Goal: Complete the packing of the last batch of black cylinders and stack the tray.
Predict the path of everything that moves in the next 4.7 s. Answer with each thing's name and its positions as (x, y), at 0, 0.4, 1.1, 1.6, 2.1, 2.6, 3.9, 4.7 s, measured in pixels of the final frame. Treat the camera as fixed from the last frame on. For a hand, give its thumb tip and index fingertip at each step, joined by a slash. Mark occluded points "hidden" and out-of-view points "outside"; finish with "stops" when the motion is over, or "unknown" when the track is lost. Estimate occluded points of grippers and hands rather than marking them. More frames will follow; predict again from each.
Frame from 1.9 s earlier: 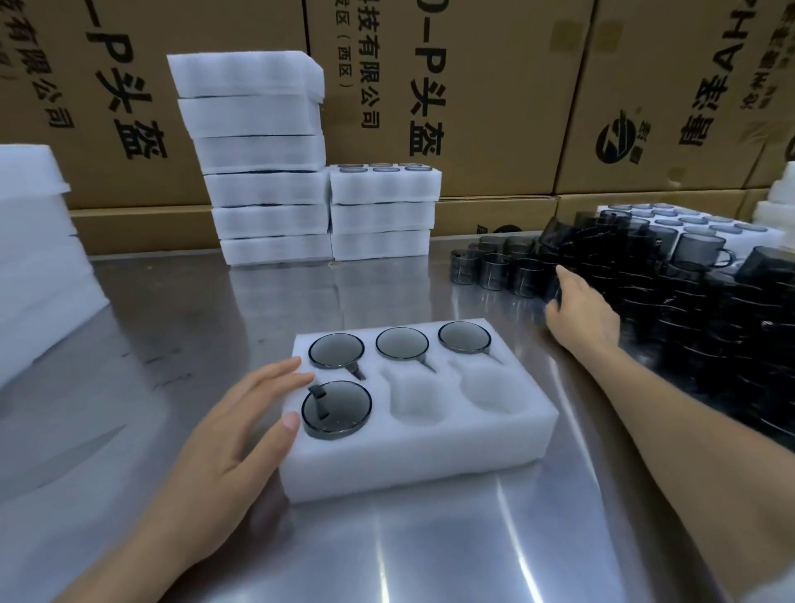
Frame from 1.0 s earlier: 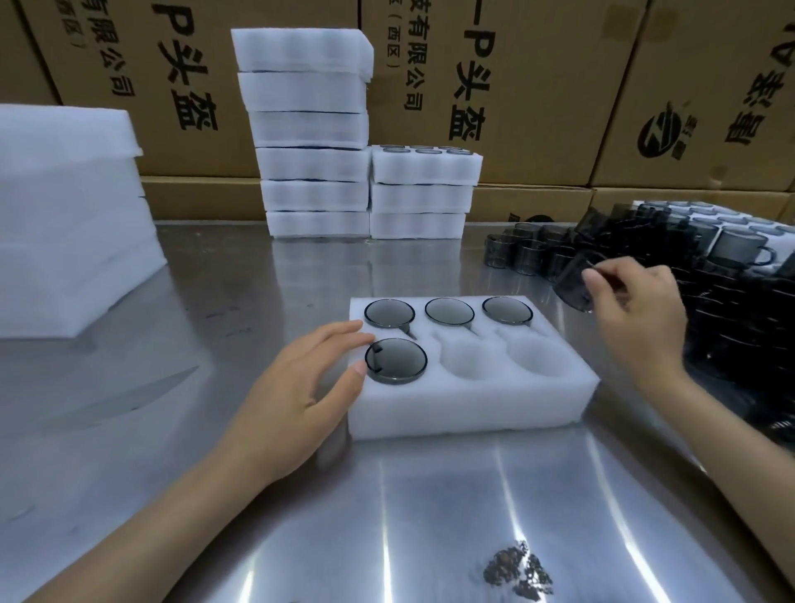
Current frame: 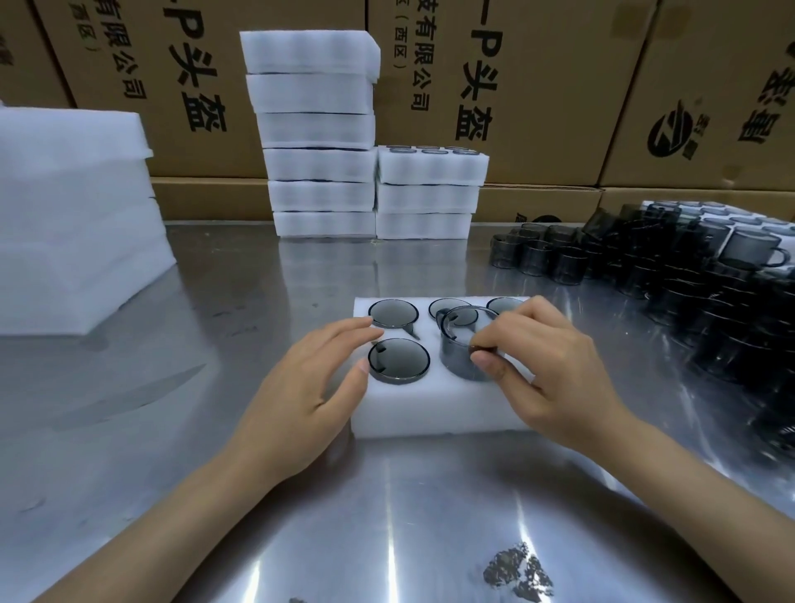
smoky black glass mug: (467, 342) (475, 343) (472, 360) (473, 352) stops
smoky black glass mug: hidden hidden hidden (606, 257) (606, 257) (569, 264) (569, 324) (553, 340)
left hand: (369, 360)/(387, 330) (400, 367)/(419, 318) (465, 434)/(476, 358) (443, 401)/(459, 350) (423, 372)/(439, 360) (423, 374)/(438, 362) (429, 371)/(441, 367) (449, 372)/(458, 355)
right hand: (480, 342)/(479, 351) (500, 338)/(474, 310) (491, 383)/(451, 332) (533, 319)/(498, 299) (567, 290)/(577, 270) (560, 276)/(574, 257) (525, 316)/(569, 298) (532, 314)/(526, 289)

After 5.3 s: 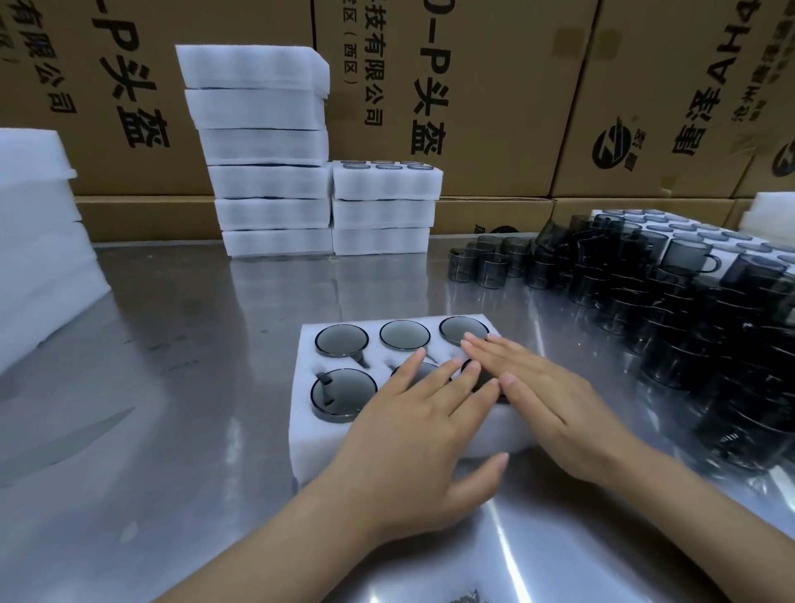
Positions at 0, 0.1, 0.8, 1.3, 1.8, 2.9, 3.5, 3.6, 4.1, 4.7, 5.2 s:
white foam tray: (397, 385) (397, 385) (412, 397) (403, 331) (401, 278) (382, 144) (387, 150) stops
white foam tray: (31, 157) (31, 157) (31, 157) (31, 157) (31, 157) (31, 157) (31, 157) (31, 157) (31, 157) outside (195, 153)
smoky black glass mug: (487, 377) (488, 376) (408, 126) (408, 126) (408, 126) (408, 126) (408, 126) (408, 126) hidden hidden hidden
left hand: (491, 457)/(482, 391) (494, 461)/(483, 394) (331, 372)/(327, 358) (332, 329)/(331, 317) (311, 284)/(339, 273) (321, 330)/(345, 284) (324, 330)/(343, 298) (326, 305)/(342, 290) (360, 317)/(365, 310) outside (150, 208)/(159, 153)
right hand: (501, 376)/(463, 341) (501, 375)/(463, 341) (516, 356)/(507, 387) (486, 320)/(454, 320) (436, 277)/(424, 287) (391, 123)/(395, 142) (373, 182)/(363, 205) (362, 226)/(349, 242) (359, 323)/(340, 334) (353, 362)/(336, 368) (399, 321)/(384, 321)

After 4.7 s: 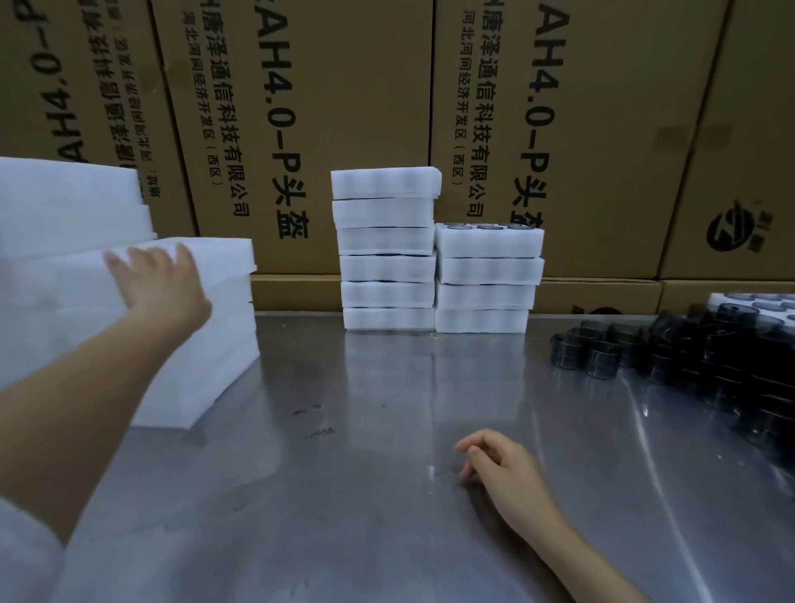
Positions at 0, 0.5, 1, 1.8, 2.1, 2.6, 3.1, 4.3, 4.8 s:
white foam tray: (155, 265) (366, 271) (538, 502) (543, 497) (543, 497) (544, 493) (547, 494) (546, 505) (546, 505)
smoky black glass mug: (604, 361) (604, 361) (604, 361) (604, 361) (601, 364) (611, 392) (623, 376) (468, 421) (467, 435)
left hand: (197, 289)/(171, 241) (334, 314)/(344, 273) (460, 497)/(461, 424) (434, 408)/(441, 395) (436, 405)/(443, 394) (438, 403)/(443, 393) (436, 403)/(442, 392) (438, 407)/(444, 396) (448, 431)/(465, 424)
right hand: (471, 450)/(457, 455) (517, 414)/(503, 413) (623, 408)/(605, 402) (615, 379)/(625, 358) (600, 375)/(615, 352) (595, 385)/(614, 391) (586, 375)/(619, 363) (439, 414)/(448, 373) (486, 446)/(465, 409)

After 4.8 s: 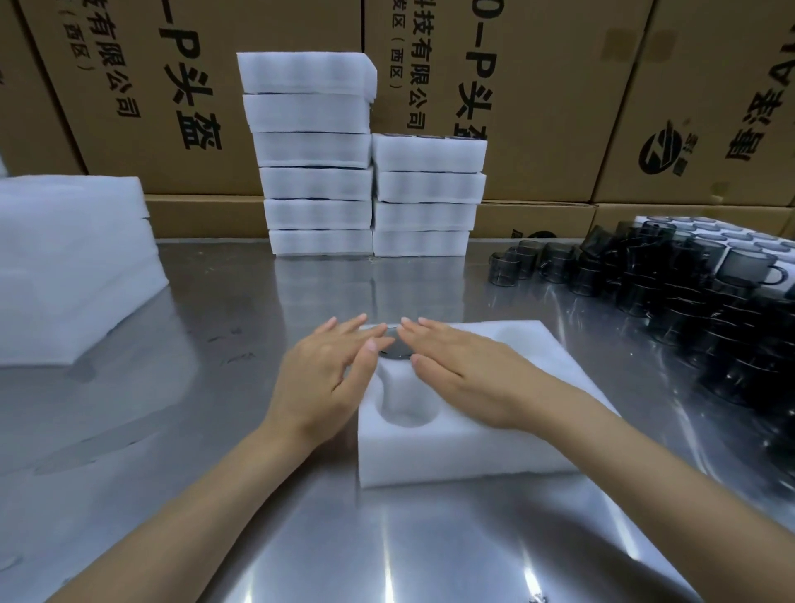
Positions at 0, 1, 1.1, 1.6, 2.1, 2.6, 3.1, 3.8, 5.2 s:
smoky black glass mug: (503, 270) (503, 270) (499, 268) (503, 269) (522, 296) (559, 336) (538, 295) (449, 331) (453, 343)
left hand: (372, 337)/(394, 333) (364, 331)/(385, 318) (364, 328)/(390, 329) (363, 326)/(386, 333) (364, 326)/(384, 337) (382, 342)/(385, 330) (374, 343)/(384, 336) (377, 341)/(384, 342) (428, 356)/(450, 330)
right hand: (415, 353)/(395, 319) (491, 284)/(511, 253) (488, 285)/(503, 260) (494, 282)/(514, 261) (520, 288)/(528, 299) (560, 321)/(570, 333) (551, 262)/(526, 256) (446, 301)/(421, 304) (536, 301)/(530, 285)

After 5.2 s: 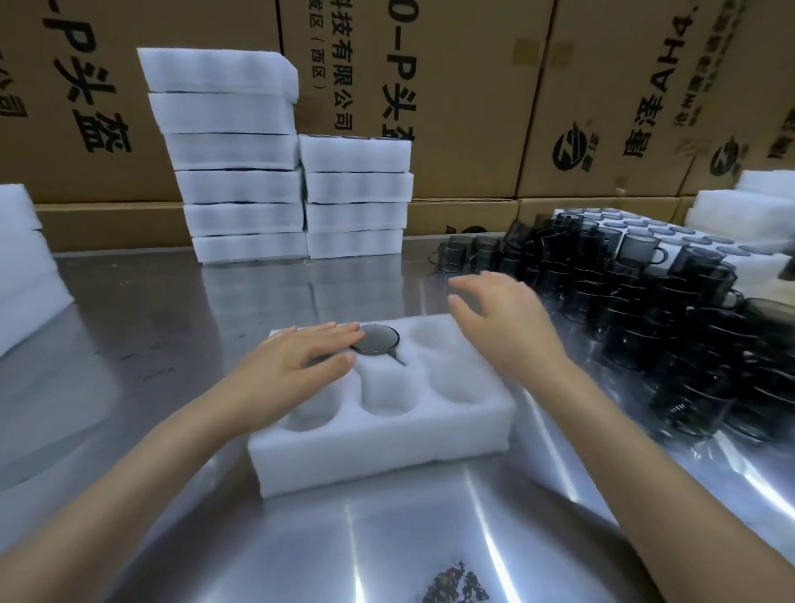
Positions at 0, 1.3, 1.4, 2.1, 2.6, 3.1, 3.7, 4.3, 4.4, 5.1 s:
smoky black glass mug: hidden (461, 292) (433, 312) (434, 318) (433, 323) (434, 333) stops
smoky black glass mug: hidden hidden hidden hidden hidden hidden (559, 284) (551, 283) (537, 293) (499, 301)
left hand: (352, 352)/(373, 325) (354, 359)/(372, 331) (354, 358)/(374, 329) (354, 358)/(372, 328) (354, 361)/(372, 328) (430, 368)/(439, 325) (375, 326)/(385, 327) (289, 351)/(323, 357) stops
right hand: (452, 292)/(449, 277) (462, 287)/(442, 229) (429, 305)/(404, 241) (415, 321)/(407, 277) (402, 336)/(409, 287) (453, 341)/(431, 314) (521, 330)/(535, 315) (539, 312)/(548, 291) (518, 306)/(536, 278) (474, 301)/(497, 283)

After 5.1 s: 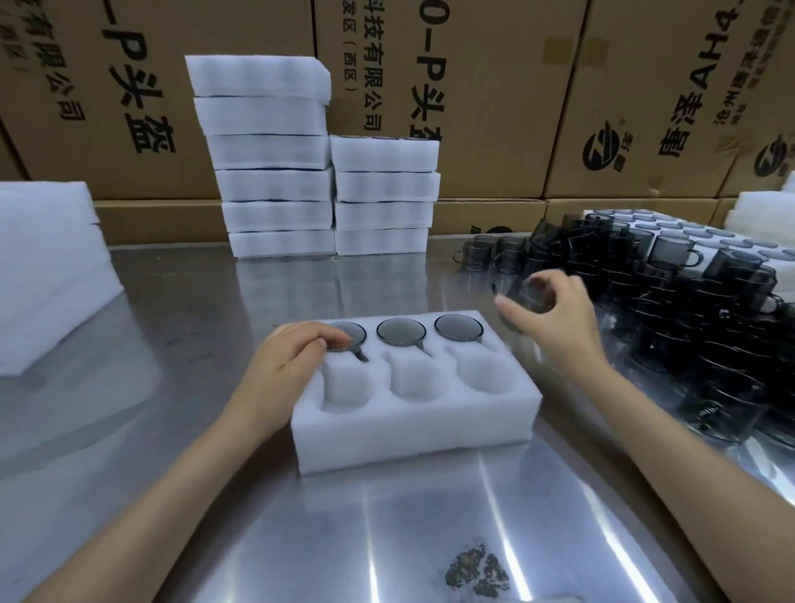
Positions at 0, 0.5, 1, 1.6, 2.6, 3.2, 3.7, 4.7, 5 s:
smoky black glass mug: (524, 300) (323, 367) (338, 365) (343, 377) (346, 388) stops
smoky black glass mug: hidden hidden hidden hidden hidden (698, 308) (456, 267) (423, 361) (421, 366)
left hand: (318, 339)/(352, 344) (331, 327)/(336, 321) (313, 338)/(339, 320) (301, 329)/(330, 309) (276, 371)/(311, 346) (283, 368)/(320, 352) stops
right hand: (499, 299)/(522, 282) (280, 351)/(307, 321) (302, 374)/(315, 340) (330, 378)/(327, 318) (540, 298)/(547, 276) (666, 308)/(673, 292) (474, 290)/(461, 257) (422, 364)/(423, 365) (407, 377)/(432, 381)

